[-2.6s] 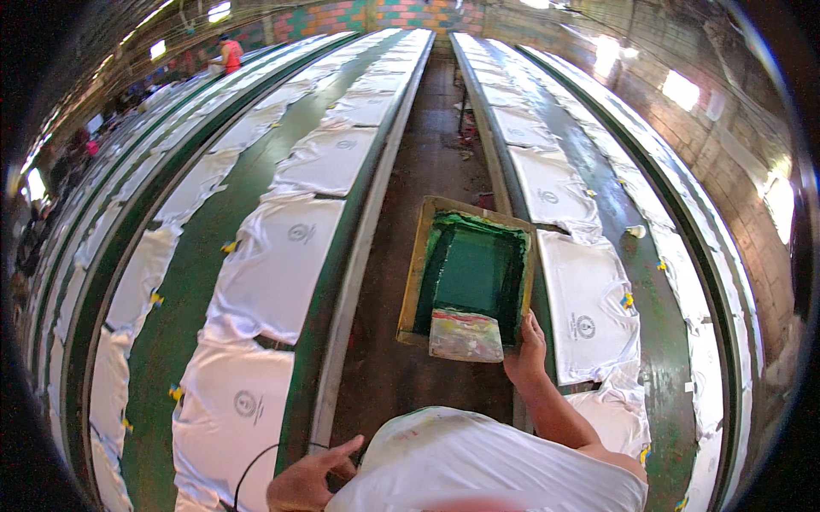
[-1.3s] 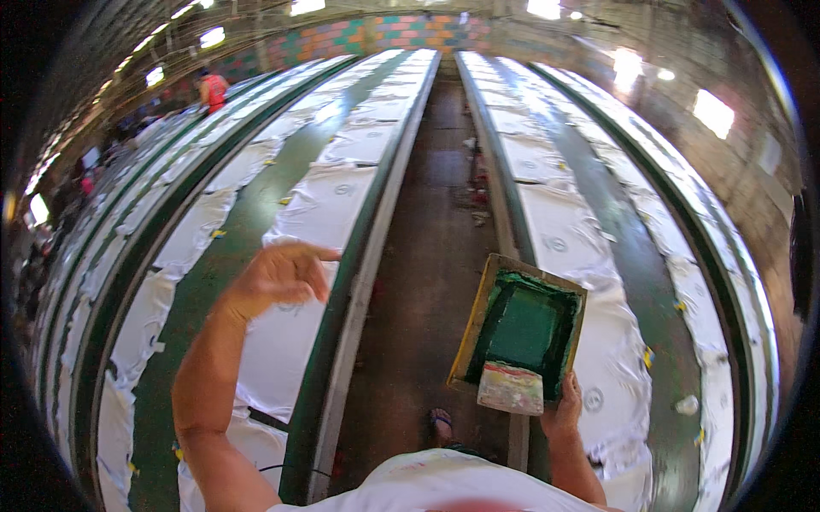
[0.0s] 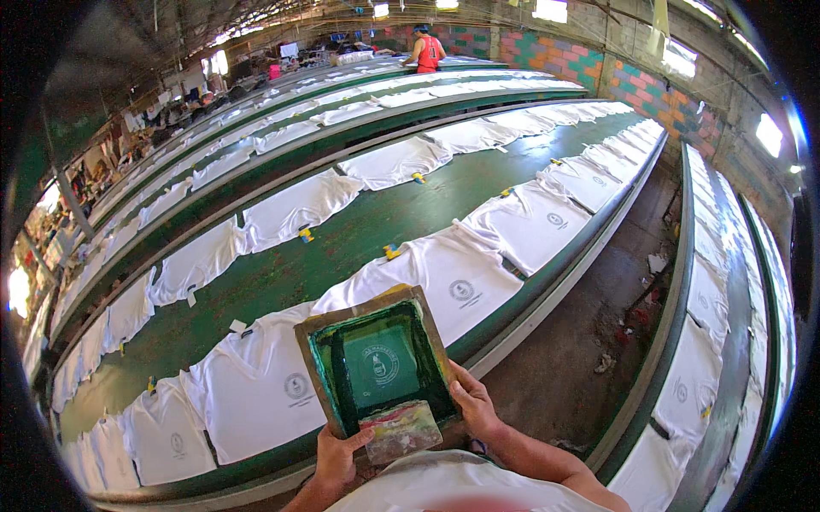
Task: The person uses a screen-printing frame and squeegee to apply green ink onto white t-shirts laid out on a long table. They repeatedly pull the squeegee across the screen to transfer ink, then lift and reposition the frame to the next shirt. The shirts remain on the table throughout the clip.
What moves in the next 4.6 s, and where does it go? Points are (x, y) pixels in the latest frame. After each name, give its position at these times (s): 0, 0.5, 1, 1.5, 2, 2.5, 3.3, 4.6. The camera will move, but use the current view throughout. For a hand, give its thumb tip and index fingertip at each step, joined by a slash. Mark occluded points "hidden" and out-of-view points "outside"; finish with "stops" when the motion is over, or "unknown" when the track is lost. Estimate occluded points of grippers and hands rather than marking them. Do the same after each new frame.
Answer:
wooden screen-printing frame with green ink: (379, 365) (428, 319) (479, 276) (558, 235) (559, 226) (591, 199) (607, 179) (625, 157)
paint-stained squeegee: (400, 431) (461, 381) (509, 329) (587, 274) (586, 259) (613, 224) (626, 199) (640, 171)
left hand: (372, 428)/(360, 416) (436, 387)/(419, 377) (490, 328)/(470, 321) (578, 270)/(565, 272) (577, 255)/(561, 254) (610, 217)/(598, 221) (624, 191)/(611, 195) (640, 166)/(632, 167)
right hand: (449, 382)/(442, 360) (621, 238)/(621, 242) (729, 255)/(732, 252) (718, 201)/(717, 196) (625, 188)/(620, 188) (635, 203)/(630, 194) (636, 190)/(631, 187) (645, 165)/(641, 160)

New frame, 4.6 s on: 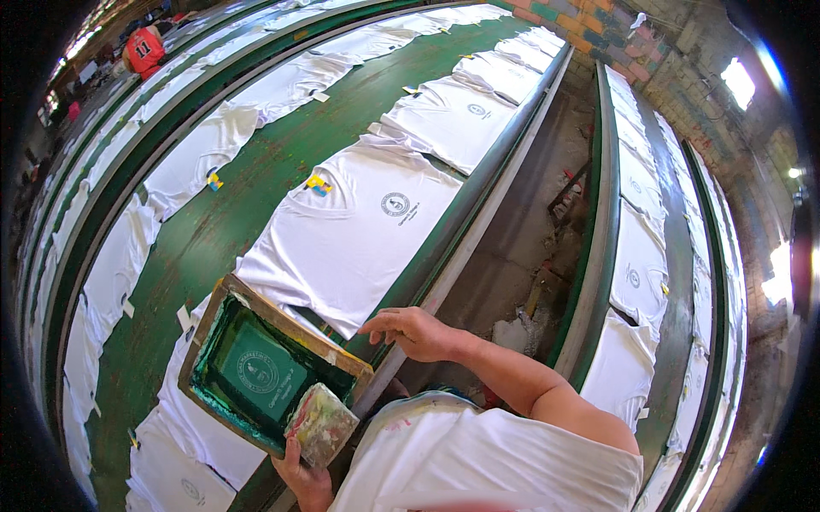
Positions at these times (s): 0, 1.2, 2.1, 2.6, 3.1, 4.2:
wooden screen-printing frame with green ink: (269, 369) (405, 218) (451, 125) (482, 107) (475, 97) (512, 66)
paint-stained squeegee: (322, 425) (463, 256) (489, 156) (519, 134) (510, 121) (535, 83)
left hand: (303, 437)/(287, 418) (464, 265)/(443, 260) (489, 151)/(475, 156) (521, 126)/(507, 135) (510, 112)/(495, 121) (538, 79)/(526, 83)
right hand: (391, 333)/(364, 328) (495, 190)/(484, 192) (526, 133)/(521, 130) (530, 112)/(524, 110) (541, 109)/(537, 106) (560, 81)/(557, 79)

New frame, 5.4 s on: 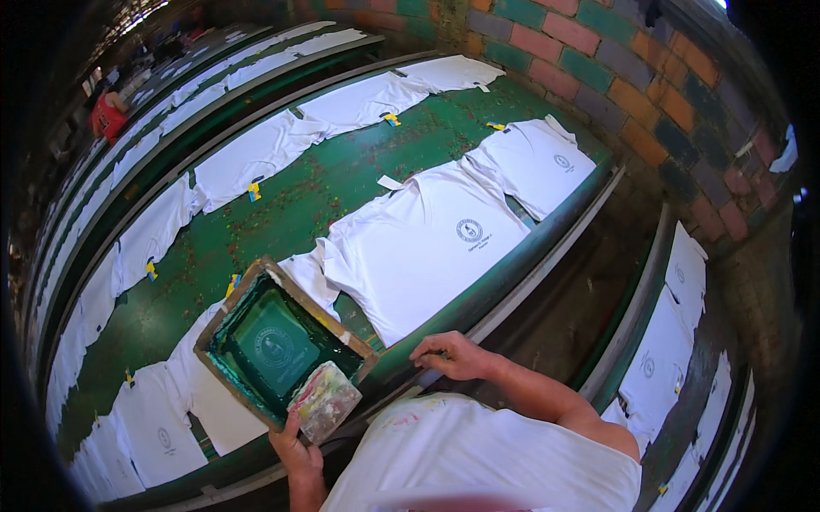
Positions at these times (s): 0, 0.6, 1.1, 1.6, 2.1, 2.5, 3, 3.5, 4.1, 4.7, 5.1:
wooden screen-printing frame with green ink: (281, 348) (422, 272) (474, 225) (512, 193) (554, 167) (561, 154) (586, 143) (584, 145) (589, 132) (553, 112) (527, 103)
paint-stained squeegee: (324, 402) (459, 322) (513, 269) (545, 227) (583, 194) (587, 179) (608, 164) (606, 162) (608, 144) (575, 121) (550, 108)
left hand: (296, 413)/(285, 396) (440, 331)/(421, 322) (498, 276)/(480, 270) (539, 232)/(524, 231) (578, 197)/(565, 197) (581, 180)/(571, 183) (606, 166)/(596, 168) (605, 164)/(595, 167) (612, 143)/(602, 150) (579, 121)/(570, 129) (554, 108)/(546, 116)
right hand: (422, 356)/(412, 354) (544, 259)/(530, 256) (560, 230)/(548, 227) (565, 192)/(561, 192) (582, 158)/(582, 160) (593, 155)/(587, 146) (594, 139)/(593, 133) (597, 145)/(595, 141) (587, 120)/(586, 120) (555, 86)/(554, 86) (522, 73)/(521, 73)

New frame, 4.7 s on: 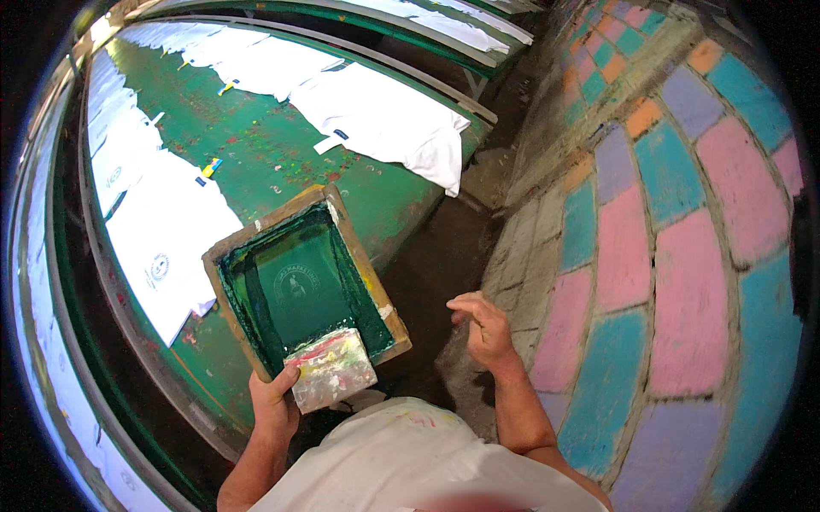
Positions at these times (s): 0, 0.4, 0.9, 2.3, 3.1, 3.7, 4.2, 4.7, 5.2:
wooden screen-printing frame with green ink: (305, 289) (343, 237) (433, 152) (469, 82) (387, 50) (335, 64) (352, 86) stops
paint-stained squeegee: (331, 369) (375, 306) (468, 200) (502, 95) (425, 57) (367, 59) (381, 78) stops
left hand: (295, 366)/(286, 345) (345, 302)/(329, 290) (452, 193)/(432, 192) (501, 96)/(489, 103) (429, 56)/(411, 74) (371, 70)/(362, 73) (386, 93)/(379, 95) stops
right hand: (473, 312)/(454, 302) (489, 229)/(478, 221) (539, 108)/(534, 101) (465, 66)/(464, 68) (401, 35)/(383, 38) (331, 49)/(317, 56) (340, 64)/(329, 73) stops

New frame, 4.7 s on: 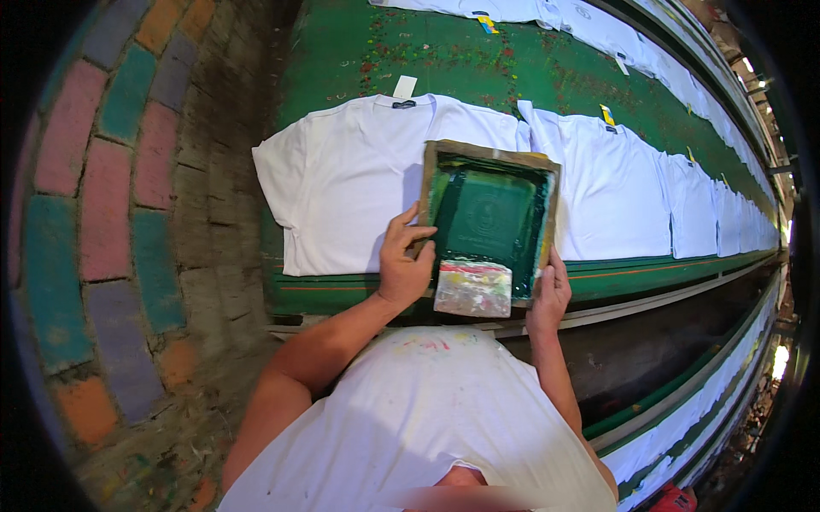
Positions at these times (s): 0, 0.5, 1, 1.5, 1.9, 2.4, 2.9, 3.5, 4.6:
wooden screen-printing frame with green ink: (488, 223) (483, 223) (464, 219) (457, 215) stops
paint-stained squeegee: (474, 288) (474, 291) (458, 284) (456, 277) (453, 276) (445, 273) (449, 273) (454, 233) (458, 174)
left hand: (429, 246)/(432, 230) (428, 249)/(429, 236) (411, 244)/(412, 232) (408, 241)/(408, 230) (403, 242)/(404, 235) (397, 236)/(396, 234) (398, 230)/(396, 231) (386, 229)/(391, 204) (394, 222)/(399, 211)
right hand: (549, 265)/(550, 246) (543, 263)/(541, 245) (528, 256)/(531, 237) (519, 251)/(520, 232) (516, 252)/(518, 229) (508, 247)/(511, 225) (472, 293)/(465, 274) (483, 235)/(469, 224) (486, 184)/(465, 170)

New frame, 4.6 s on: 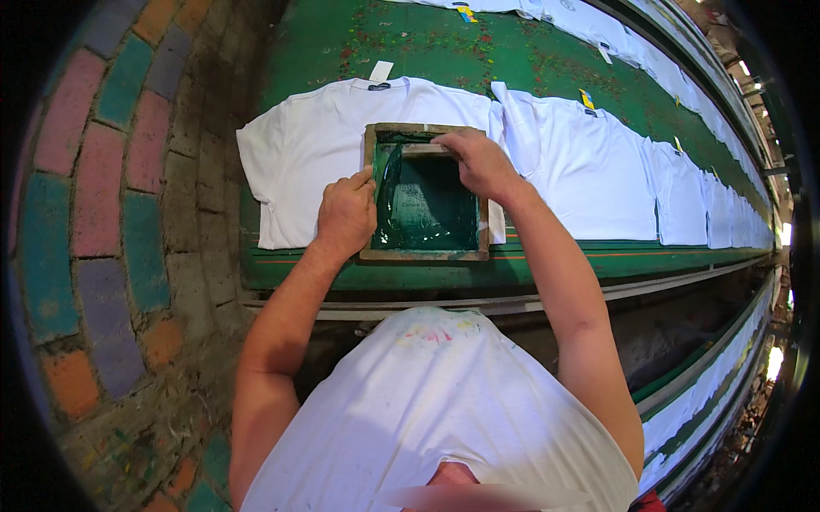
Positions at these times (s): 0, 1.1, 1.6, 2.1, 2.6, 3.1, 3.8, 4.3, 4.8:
wooden screen-printing frame with green ink: (425, 192) (425, 189) (440, 188) (619, 220) (619, 211) (607, 207) (610, 204) (610, 203) (596, 201)
paint-stained squeegee: (430, 150) (429, 249) (441, 260) (614, 273) (620, 259) (612, 255) (625, 247) (622, 213) (617, 188)
left hand: (368, 197)/(373, 186) (369, 208)/(376, 191) (382, 215)/(390, 208) (588, 231)/(598, 220) (593, 226)/(601, 216) (581, 224)/(587, 216) (584, 212)/(584, 196) (577, 206)/(583, 191) (565, 208)/(571, 175)
right hand: (458, 160)/(437, 146) (452, 258)/(449, 229) (495, 228)/(503, 201) (644, 253)/(644, 238) (641, 243)/(645, 226) (628, 240)/(635, 221) (633, 258)/(634, 242) (635, 217)/(627, 206) (625, 198)/(620, 186)

